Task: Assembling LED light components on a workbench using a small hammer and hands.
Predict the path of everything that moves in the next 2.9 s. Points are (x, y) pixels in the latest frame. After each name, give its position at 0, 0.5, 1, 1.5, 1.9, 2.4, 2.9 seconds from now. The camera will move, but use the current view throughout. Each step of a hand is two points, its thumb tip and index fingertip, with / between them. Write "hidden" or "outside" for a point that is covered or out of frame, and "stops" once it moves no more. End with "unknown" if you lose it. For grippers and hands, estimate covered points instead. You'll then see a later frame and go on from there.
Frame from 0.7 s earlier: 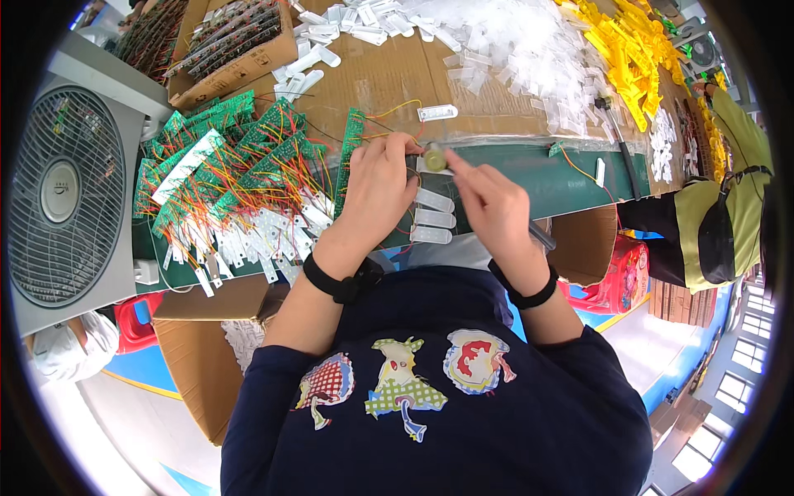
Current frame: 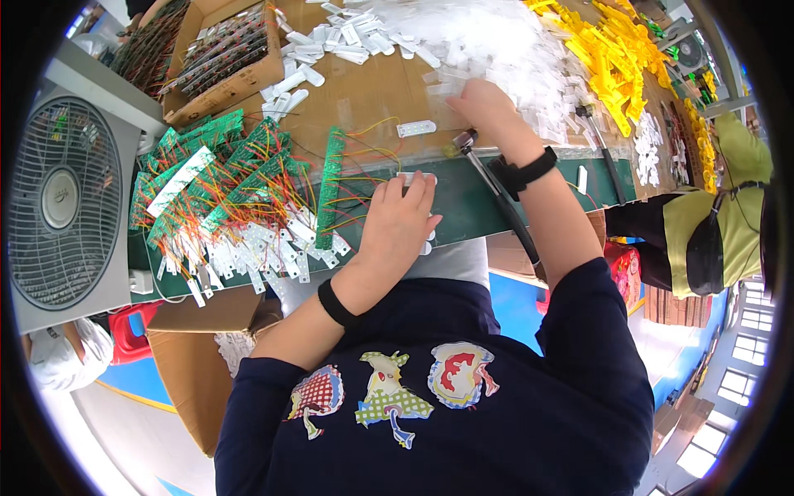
white wired LED module: (417, 128) (417, 128) (412, 154) stops
clear plastic LED cover: hidden (430, 99) (415, 172) (414, 177) (415, 177) (411, 177) (415, 170)
left hand: (431, 219)/(432, 176) (431, 214)/(432, 181) (388, 160)/(397, 148) (391, 173)/(399, 150) (393, 171)/(395, 156) (391, 169)/(404, 150) (391, 171)/(405, 147)
right hand: (453, 102)/(464, 102) (431, 116)/(434, 108) (419, 177)/(413, 158) stops

